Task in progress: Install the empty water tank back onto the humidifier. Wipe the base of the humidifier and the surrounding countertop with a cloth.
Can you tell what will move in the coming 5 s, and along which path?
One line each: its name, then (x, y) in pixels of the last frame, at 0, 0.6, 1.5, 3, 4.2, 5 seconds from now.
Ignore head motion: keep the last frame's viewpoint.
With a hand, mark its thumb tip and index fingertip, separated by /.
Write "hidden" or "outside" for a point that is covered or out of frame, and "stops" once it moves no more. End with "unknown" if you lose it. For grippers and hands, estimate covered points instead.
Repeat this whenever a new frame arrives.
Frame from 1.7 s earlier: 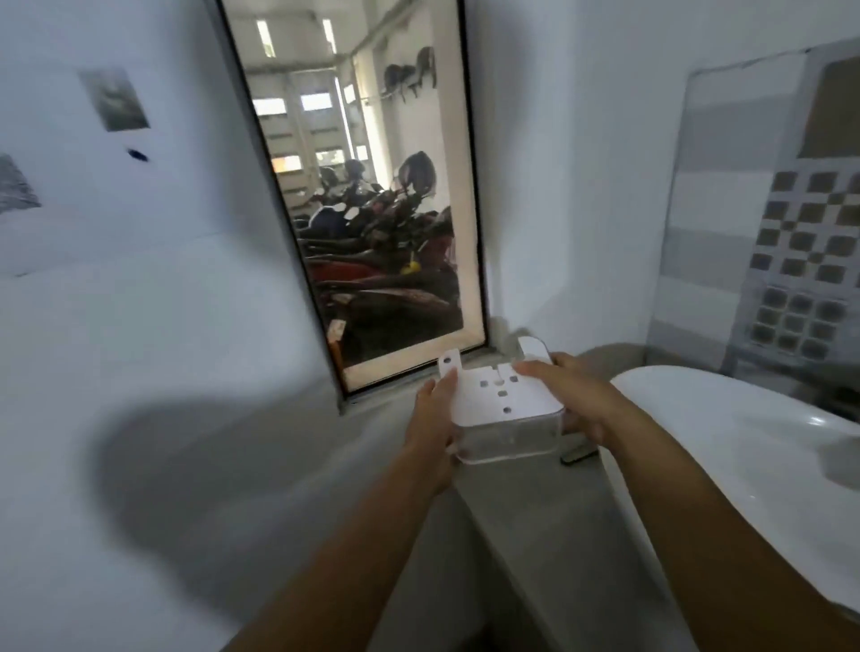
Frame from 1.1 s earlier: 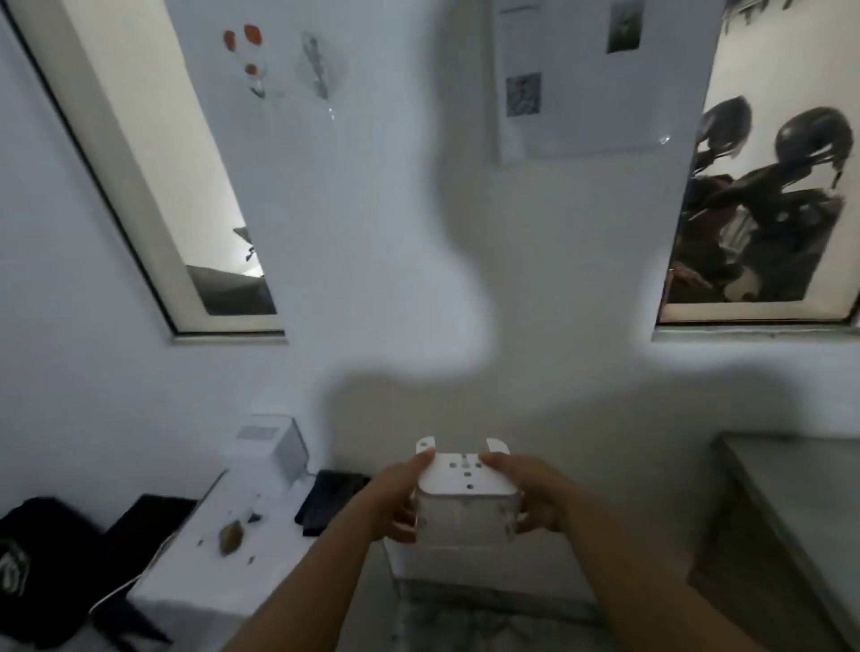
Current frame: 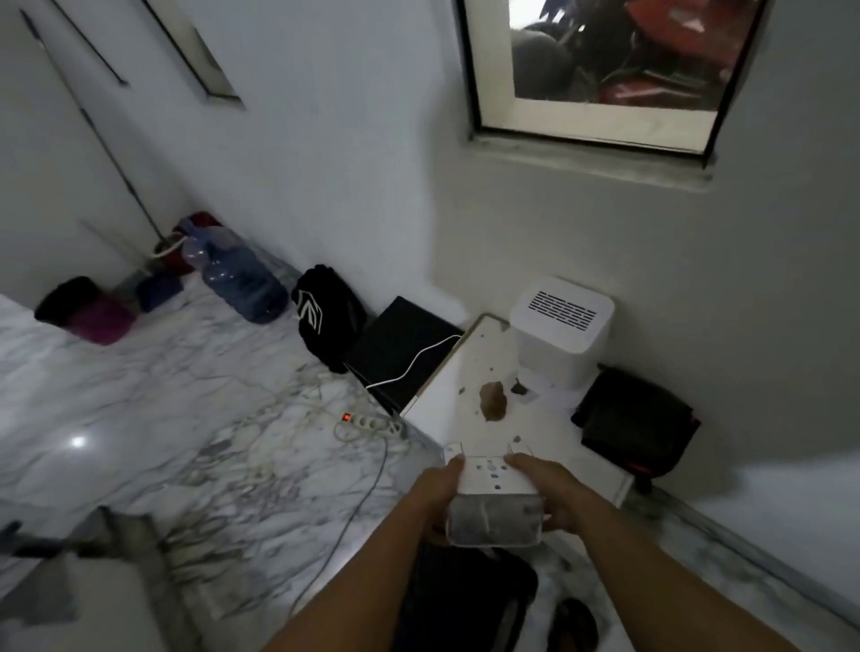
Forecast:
clear water tank with white lid: (493, 500) (499, 436) (518, 434) (506, 450) (503, 458) (498, 456)
gray and red cloth: (636, 421) (636, 421) (636, 421) (628, 423) (514, 442) (524, 437)
left hand: (459, 450)/(449, 476) (491, 393)/(476, 417) (511, 392)/(489, 414) (497, 417)/(490, 405) (497, 406)/(500, 401) (494, 398)/(494, 411)
right hand: (502, 455)/(509, 473) (516, 406)/(526, 427) (523, 418)/(541, 422) (592, 434)/(610, 422) (499, 413)/(506, 428) (503, 405)/(510, 424)

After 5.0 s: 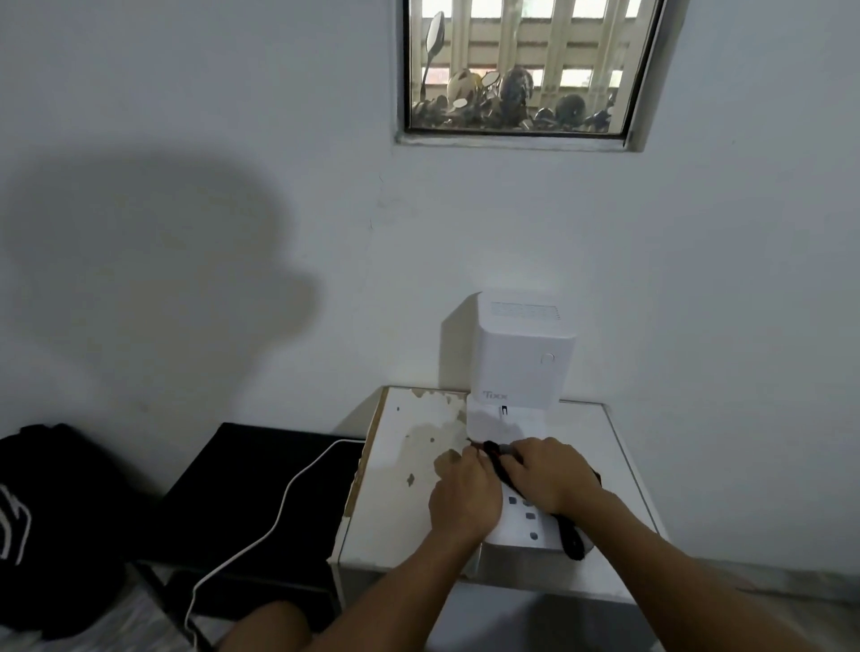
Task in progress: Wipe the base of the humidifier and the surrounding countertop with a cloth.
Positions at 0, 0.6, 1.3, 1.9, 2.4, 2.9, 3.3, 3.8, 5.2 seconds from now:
gray and red cloth: (537, 481) (541, 467) (532, 464) (521, 452) (497, 452) (505, 455) (551, 467) (540, 492) (528, 469)
left hand: (480, 447)/(484, 468) (482, 449)/(480, 464) (480, 452)/(479, 469) (480, 451)/(478, 466) (487, 448)/(466, 431) (482, 456)/(473, 445) (481, 450)/(472, 438) (486, 452)/(482, 455) (463, 457)/(455, 451)
right hand: (499, 449)/(512, 476) (527, 455)/(536, 471) (528, 454)/(534, 463) (524, 442)/(531, 446) (498, 447)/(504, 459) (512, 457)/(514, 456) (548, 455)/(564, 454) (511, 481)/(511, 475) (487, 438)/(491, 435)

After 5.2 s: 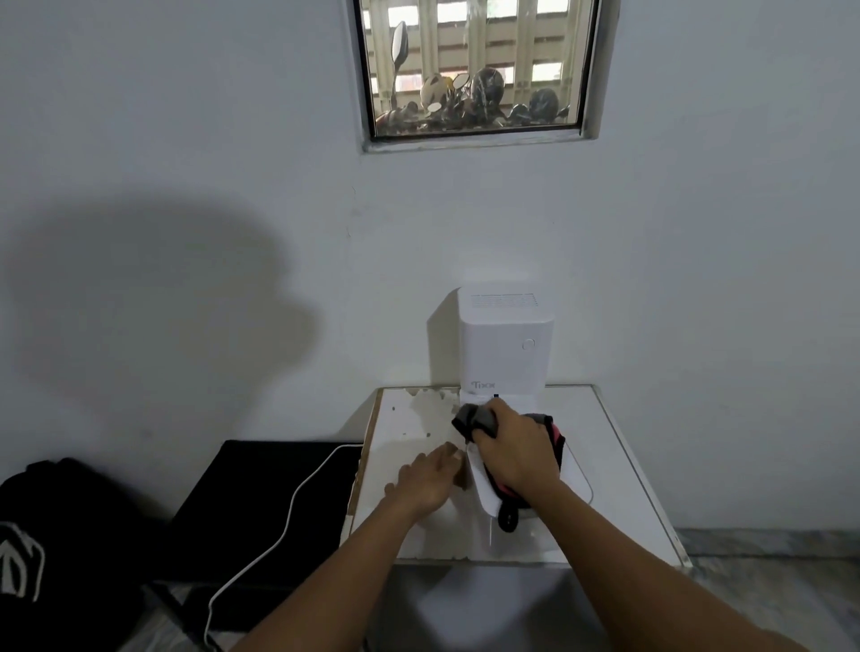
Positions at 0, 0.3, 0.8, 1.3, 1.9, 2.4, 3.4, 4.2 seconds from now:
clear water tank with white lid: (529, 514) (525, 517) (526, 495) (530, 502) (537, 489) (534, 491) (497, 435) (500, 433)
gray and red cloth: (517, 450) (515, 462) (534, 419) (554, 475) (598, 474) (610, 485) (592, 497) (592, 497)
left hand: (457, 446)/(450, 442) (453, 449)/(451, 463) (467, 431)/(450, 438) (495, 442)/(476, 443) (489, 446)/(476, 440) (494, 439)/(472, 431) (486, 406)/(452, 413) (491, 412)/(468, 411)
right hand: (477, 425)/(481, 422) (461, 431)/(472, 427) (502, 396)/(507, 377) (539, 427)/(545, 421) (579, 420)/(583, 418) (564, 468)/(570, 463) (504, 419)/(525, 428) (506, 425)/(529, 427)

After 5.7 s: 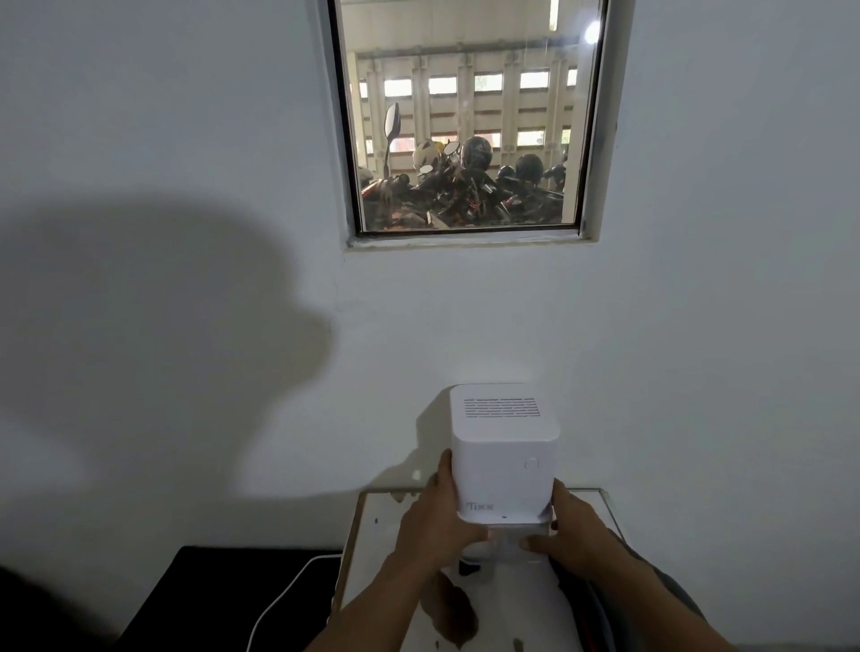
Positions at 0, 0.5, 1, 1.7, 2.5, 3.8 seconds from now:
gray and red cloth: (605, 602) (605, 602) (605, 602) (603, 603) (577, 532) outside
left hand: (510, 517)/(467, 451) (502, 514)/(466, 438) (496, 540)/(472, 530) (595, 596)/(588, 596) (590, 544)/(585, 545) outside
right hand: (518, 544)/(528, 482) (521, 539)/(526, 462) (561, 542)/(560, 511) (614, 601)/(615, 557) (602, 539)/(603, 502) outside/(606, 634)

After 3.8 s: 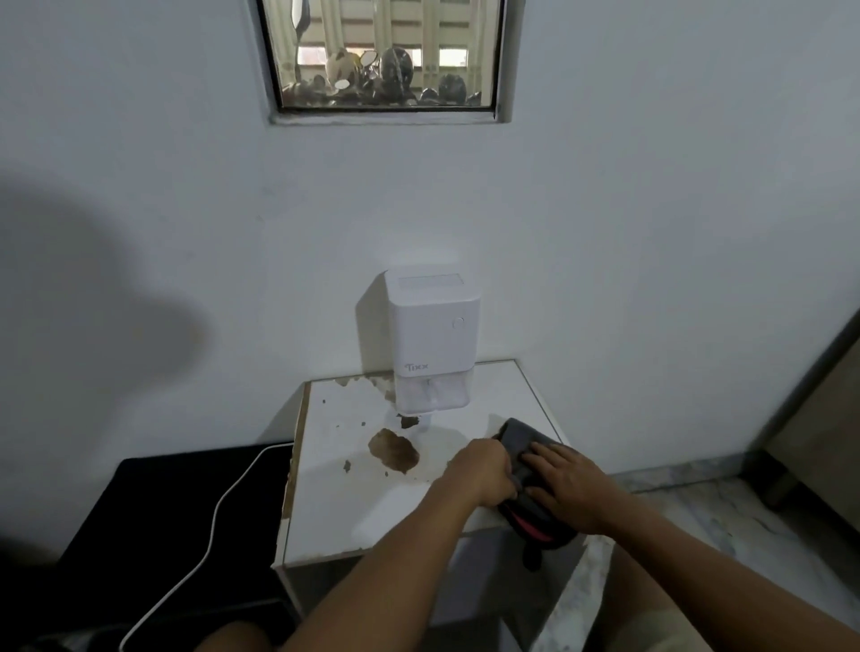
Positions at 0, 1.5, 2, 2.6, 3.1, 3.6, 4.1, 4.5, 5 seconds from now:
gray and red cloth: (531, 481) (346, 405) (353, 479) (458, 503) (416, 508) (442, 502) (482, 453) (411, 495) (515, 477)
left hand: (512, 491)/(502, 487) (319, 398)/(322, 404) (320, 490)/(311, 495) (445, 515)/(426, 508) (403, 517)/(392, 507) (430, 512)/(416, 494) (464, 454)/(457, 457) (390, 507)/(384, 485) (506, 487)/(486, 474)
right hand: (523, 486)/(519, 449) (337, 426)/(347, 384) (343, 498)/(334, 466) (445, 502)/(431, 469) (412, 503)/(405, 479) (433, 491)/(417, 465) (473, 447)/(471, 424) (399, 492)/(395, 468) (509, 470)/(497, 444)

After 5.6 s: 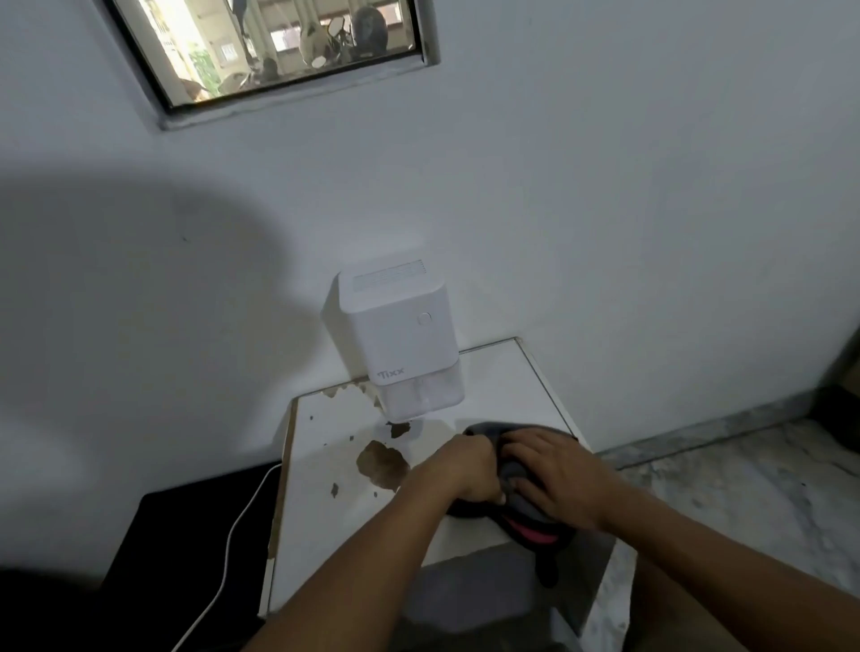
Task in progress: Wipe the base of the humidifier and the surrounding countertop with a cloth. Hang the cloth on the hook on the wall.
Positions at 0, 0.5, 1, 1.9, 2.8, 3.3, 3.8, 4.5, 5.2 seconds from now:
gray and red cloth: (519, 484) (514, 381) (516, 397) (535, 477) (467, 510) (419, 555) (467, 510) (426, 277) (450, 158)
left hand: (501, 494)/(484, 488) (513, 391)/(508, 377) (504, 403)/(502, 397) (516, 485)/(512, 486) (451, 525)/(433, 531) (407, 572)/(405, 543) (437, 504)/(422, 495) (433, 192)/(436, 227) outside
right hand: (510, 478)/(502, 453) (522, 379)/(512, 369) (519, 391)/(512, 384) (530, 469)/(520, 445) (464, 499)/(456, 481) (410, 548)/(417, 512) (463, 474)/(467, 469) (468, 229)/(476, 220) (463, 208)/(492, 205)

